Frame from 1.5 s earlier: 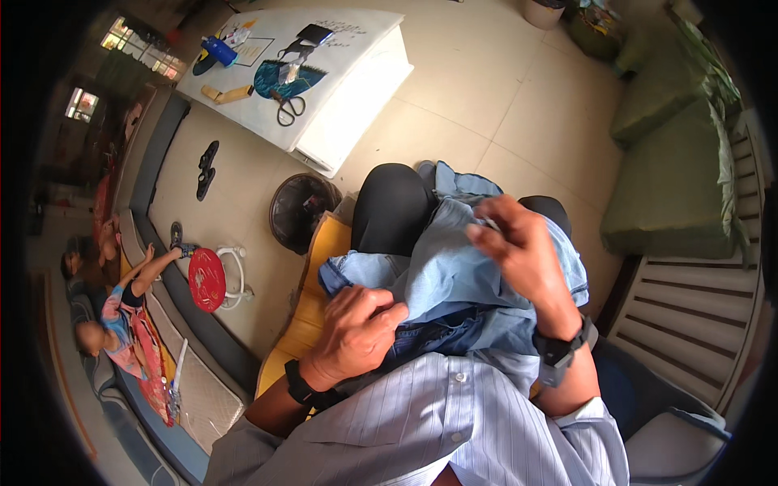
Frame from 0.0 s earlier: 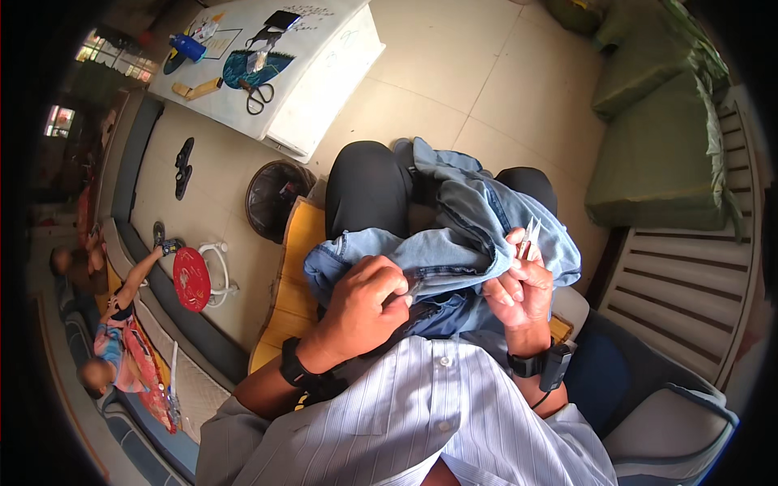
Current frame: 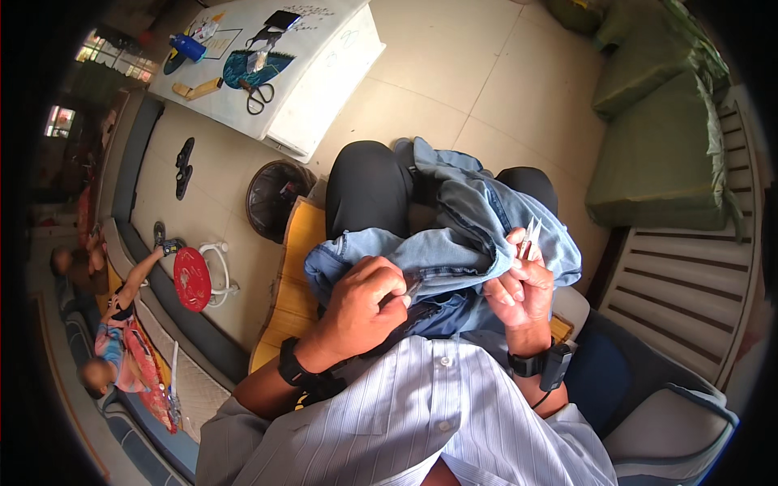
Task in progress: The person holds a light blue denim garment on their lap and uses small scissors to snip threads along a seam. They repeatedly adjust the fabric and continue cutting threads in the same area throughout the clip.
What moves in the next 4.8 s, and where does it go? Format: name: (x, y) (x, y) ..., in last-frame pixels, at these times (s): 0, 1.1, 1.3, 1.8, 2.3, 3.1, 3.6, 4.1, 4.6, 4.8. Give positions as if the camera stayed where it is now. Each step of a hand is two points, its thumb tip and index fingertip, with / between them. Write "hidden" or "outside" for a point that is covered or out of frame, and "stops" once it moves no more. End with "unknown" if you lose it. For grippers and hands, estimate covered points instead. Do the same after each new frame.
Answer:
light blue denim jeans: (459, 249) (457, 242) (456, 243) (454, 244) (453, 246) (451, 244) (453, 245) (452, 244) (444, 244) (444, 244)
small thread snips: (529, 241) (528, 223) (528, 221) (525, 218) (525, 219) (530, 226) (460, 297) (423, 290) (431, 290) (468, 276)
left hand: (401, 298)/(397, 293) (405, 292)/(407, 278) (376, 284)/(389, 278) (390, 299)/(399, 285) (392, 295)/(398, 285) (384, 301)/(380, 302) (386, 306)/(385, 305) (385, 313)/(384, 313) (361, 301)/(360, 299) (299, 272)/(299, 266)
right hand: (517, 264)/(513, 238) (521, 243)/(514, 218) (519, 240)/(512, 214) (518, 238)/(512, 212) (516, 238)/(509, 212) (517, 238)/(509, 221) (469, 298)/(451, 298) (440, 285)/(422, 298) (448, 288)/(428, 295) (485, 276)/(460, 281)

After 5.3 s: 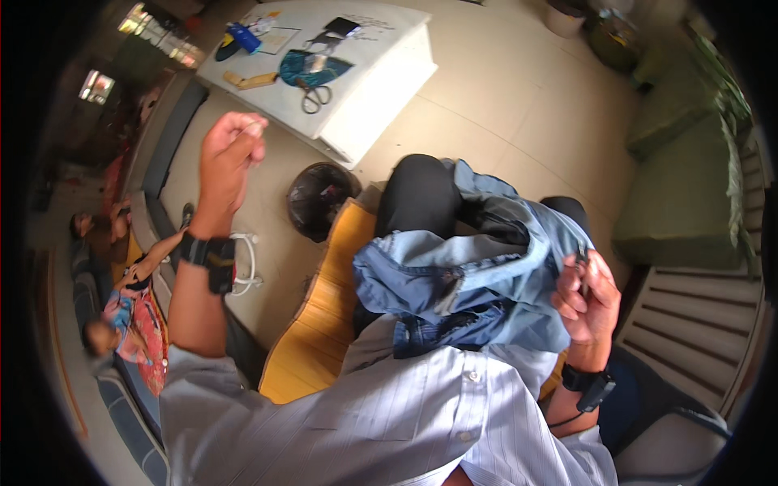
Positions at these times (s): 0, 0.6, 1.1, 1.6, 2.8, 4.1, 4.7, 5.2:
light blue denim jeans: (480, 261) (480, 261) (480, 261) (477, 252) (481, 241) (482, 230) stops
small thread snips: (583, 270) (587, 264) (586, 264) (591, 278) (605, 259) (485, 272) (467, 277) (463, 274)
left hand: (254, 128)/(254, 127) (293, 136)/(294, 134) (361, 238)/(366, 208) (381, 183)/(385, 174) (395, 257)/(386, 252) (415, 263)/(430, 245) (424, 260)/(433, 246) (416, 258)/(431, 242)
right hand: (595, 267)/(576, 259) (601, 258)/(581, 254) (585, 275)/(578, 259) (582, 282)/(582, 278) (597, 261)/(596, 251) (462, 288)/(466, 272) (451, 298)/(448, 285) (461, 284)/(460, 276)

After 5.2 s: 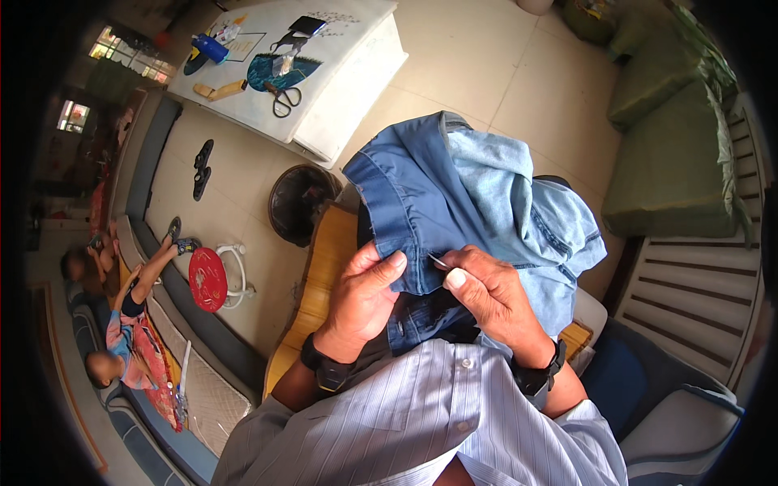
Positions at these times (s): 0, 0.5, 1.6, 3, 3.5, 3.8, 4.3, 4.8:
small thread snips: (447, 269) (454, 256) (465, 246) (460, 275) stops
left hand: (397, 256)/(411, 237) (412, 261)/(423, 239) (420, 273)/(429, 243) (430, 262)/(433, 240) stops
right hand: (445, 280)/(445, 270) (434, 278)/(447, 258) (449, 260)/(449, 238) (458, 285)/(458, 277) (456, 285)/(456, 277) (455, 283)/(455, 276) (453, 283)/(452, 277) (458, 282)/(452, 282)

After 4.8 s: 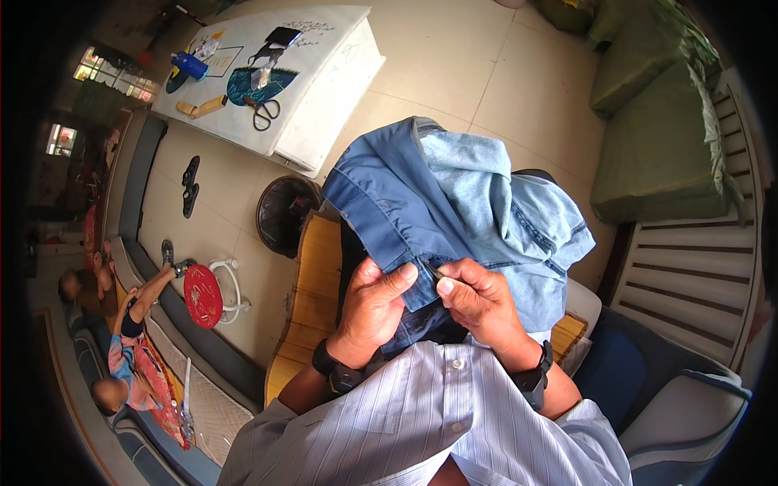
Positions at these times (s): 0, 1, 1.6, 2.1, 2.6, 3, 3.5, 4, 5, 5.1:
small thread snips: (441, 276) (507, 249) (458, 272) (430, 279) (427, 276) (438, 267) (444, 277) (429, 295) stops
left hand: (409, 267)/(411, 248) (361, 261)/(369, 233) (367, 260)/(376, 234) (379, 261)/(388, 235) (382, 261)/(389, 237) (382, 261)/(391, 237) (383, 273)/(387, 236) (389, 285)/(388, 234) stops
right hand: (442, 285)/(436, 285) (497, 261)/(496, 244) (444, 291)/(450, 268) (423, 294)/(429, 278) (422, 289)/(429, 275) (433, 275)/(433, 269) (436, 292)/(437, 279) (422, 313)/(426, 294) stops

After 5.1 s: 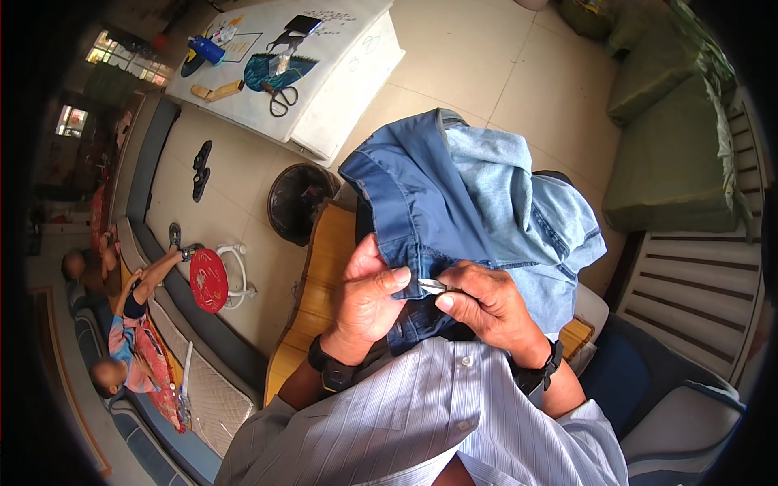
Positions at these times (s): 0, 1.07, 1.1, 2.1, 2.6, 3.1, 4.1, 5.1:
light blue denim jeans: (464, 217) (467, 223) (467, 224) (474, 225) (479, 223) (473, 222) stops
small thread snips: (442, 289) (541, 244) (543, 243) (547, 238) (559, 225) (509, 279) (497, 279) (485, 296)
left hand: (407, 274)/(408, 224) (360, 270)/(359, 225) (359, 267)/(358, 225) (466, 263)/(474, 268) (463, 280)/(478, 272) (456, 269)/(469, 257) (459, 285)/(471, 274) (446, 274)/(460, 280)
right hand: (439, 303)/(441, 287) (525, 257)/(531, 237) (527, 256)/(533, 237) (537, 246)/(532, 241) (550, 233)/(539, 227) (510, 288)/(500, 299) (502, 280)/(508, 281) (490, 313)/(500, 292)

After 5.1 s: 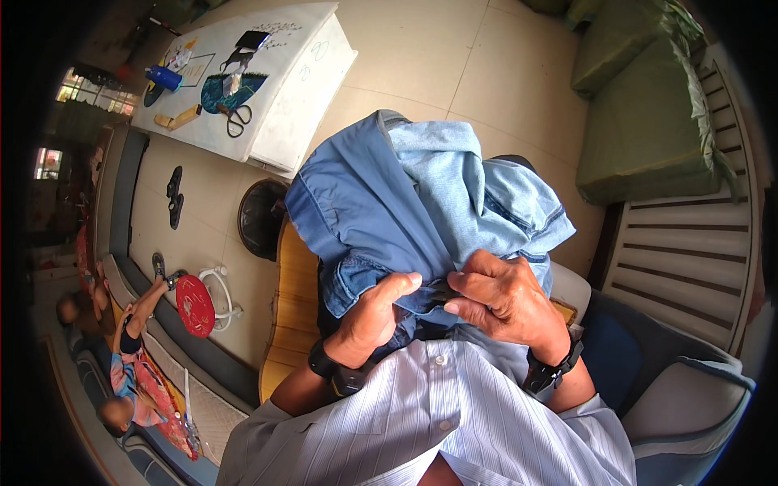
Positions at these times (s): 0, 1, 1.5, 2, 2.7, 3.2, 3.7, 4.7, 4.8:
small thread snips: (445, 294) (446, 283) (446, 283) (473, 259) (462, 289) (455, 284) (483, 267) (470, 290) (470, 290)
left hand: (405, 276)/(421, 279) (416, 297)/(423, 291) (418, 298)/(421, 293) (414, 289)/(426, 274) (404, 271)/(419, 265) (411, 286)/(427, 286) (424, 285)/(439, 284) (416, 276)/(434, 276) (416, 276)/(434, 277)
right hand: (451, 311)/(460, 289) (448, 296)/(459, 280) (449, 294)/(461, 282) (475, 268)/(473, 270) (455, 306)/(462, 286) (453, 300)/(464, 277) (469, 288)/(480, 268) (465, 307)/(477, 284) (465, 306)/(477, 284)

